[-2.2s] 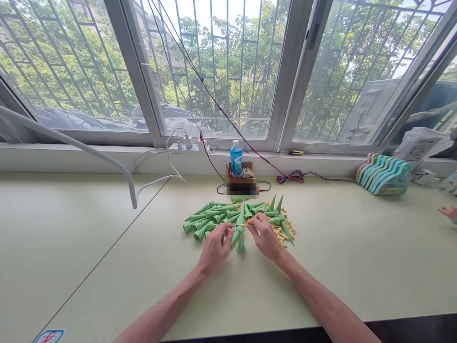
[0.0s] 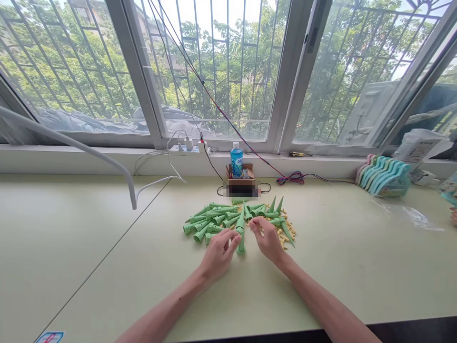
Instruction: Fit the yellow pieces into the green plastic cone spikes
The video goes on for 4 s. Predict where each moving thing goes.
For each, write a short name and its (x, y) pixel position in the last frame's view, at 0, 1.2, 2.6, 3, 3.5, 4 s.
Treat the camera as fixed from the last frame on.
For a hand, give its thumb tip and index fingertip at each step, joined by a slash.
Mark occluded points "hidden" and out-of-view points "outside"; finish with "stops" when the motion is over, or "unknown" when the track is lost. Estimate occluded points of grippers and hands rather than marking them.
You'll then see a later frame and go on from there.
green plastic cone spike: (233, 239) (235, 238) (238, 239) (238, 238) (238, 229) (236, 232)
small yellow plastic piece: (248, 223) (248, 223) (243, 233) stops
left hand: (240, 237)/(241, 243) (235, 226)/(230, 237) (238, 233)/(234, 239) (238, 234)/(234, 240) (239, 236)/(239, 238) (239, 238)/(240, 232)
right hand: (252, 223)/(250, 227) (252, 224)/(250, 227) (246, 233)/(242, 237) (245, 233)/(241, 237) (244, 234)/(243, 240) (246, 231)/(245, 238)

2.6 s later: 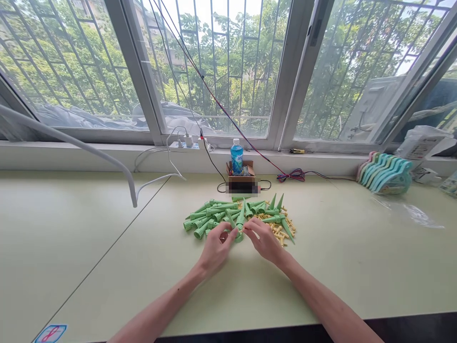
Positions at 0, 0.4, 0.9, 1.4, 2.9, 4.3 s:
left hand: (238, 230)/(234, 236) (238, 231)/(234, 236) (239, 233)/(239, 235) (239, 235)/(240, 229) (239, 231)/(236, 223) (230, 223)/(241, 257)

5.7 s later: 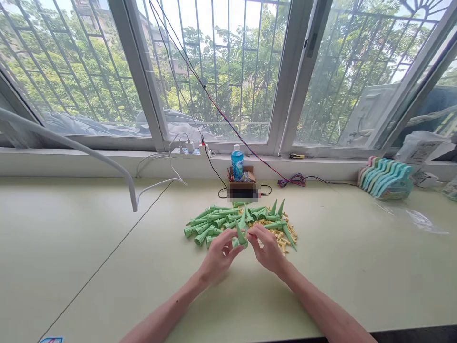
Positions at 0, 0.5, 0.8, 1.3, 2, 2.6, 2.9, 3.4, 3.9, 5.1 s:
green plastic cone spike: (241, 235) (241, 234) (240, 236) (242, 247) (240, 239) (242, 237) (239, 244) (240, 238) (242, 236) (240, 242)
left hand: (243, 245)/(245, 233) (241, 240)/(240, 231) (236, 230)/(239, 258) (241, 238)/(239, 251) (242, 243)/(243, 239) (234, 229)/(239, 264) (234, 230)/(241, 270) (234, 229)/(250, 257) (243, 242)/(246, 239) (240, 234)/(248, 254)

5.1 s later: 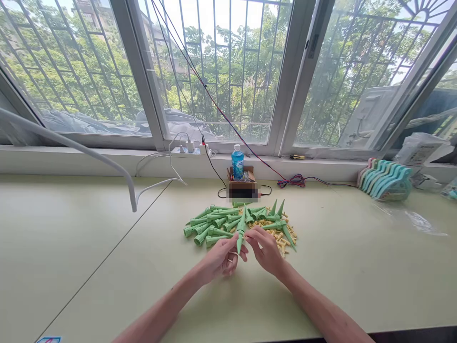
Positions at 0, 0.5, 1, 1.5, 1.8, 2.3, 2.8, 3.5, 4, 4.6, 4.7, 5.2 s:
green plastic cone spike: (240, 242) (241, 243) (241, 236) (238, 240) (240, 240) (239, 236) (243, 233) (238, 243) (242, 251) (239, 241) (239, 241) (242, 233)
left hand: (240, 234)/(247, 254) (247, 247)/(244, 243) (244, 243)/(241, 234) (235, 230)/(250, 257) (239, 235)/(248, 246) (244, 244)/(246, 238) (236, 229)/(241, 256) (238, 234)/(249, 259) (247, 248)/(235, 250) (245, 244)/(247, 237) (246, 245)/(247, 238) (236, 229)/(244, 259)

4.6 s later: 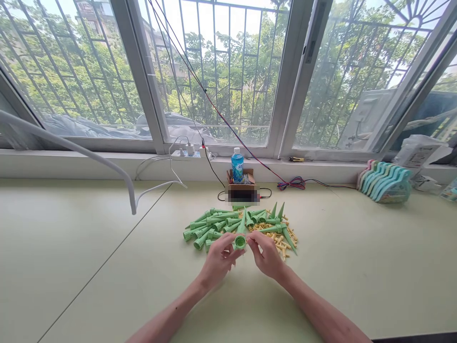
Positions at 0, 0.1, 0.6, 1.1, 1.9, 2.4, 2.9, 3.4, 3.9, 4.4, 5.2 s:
green plastic cone spike: (240, 244) (240, 244) (243, 236) (242, 244) (242, 239) (240, 242) (245, 254) (240, 244) (243, 236) (241, 243) (241, 239)
left hand: (246, 248)/(247, 240) (246, 249)/(248, 241) (236, 232)/(245, 263) (242, 241)/(250, 251) (244, 246)/(246, 241) (239, 236)/(248, 264) (245, 245)/(243, 252) (245, 249)/(247, 243) (236, 233)/(244, 260) (238, 237)/(248, 256) (245, 249)/(248, 245)

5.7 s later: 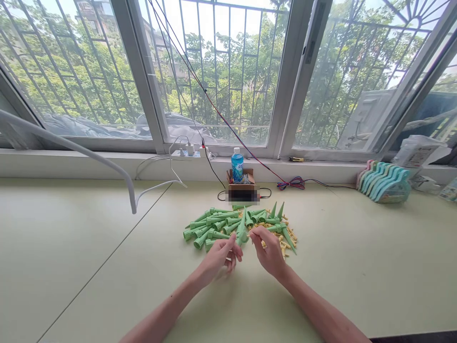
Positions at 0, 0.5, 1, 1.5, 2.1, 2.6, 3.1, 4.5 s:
green plastic cone spike: (242, 234) (242, 250) (240, 244) (243, 235) (241, 244) (241, 241) (241, 241) (244, 253)
green plastic cone spike: hidden hidden hidden hidden hidden (231, 269) (237, 262) (237, 262)
left hand: (238, 235)/(242, 258) (240, 240)/(242, 255) (246, 249)/(245, 245) (237, 234)/(241, 259) (239, 238)/(249, 258) (245, 249)/(246, 255) (245, 248)/(248, 246) (247, 251)/(242, 248)

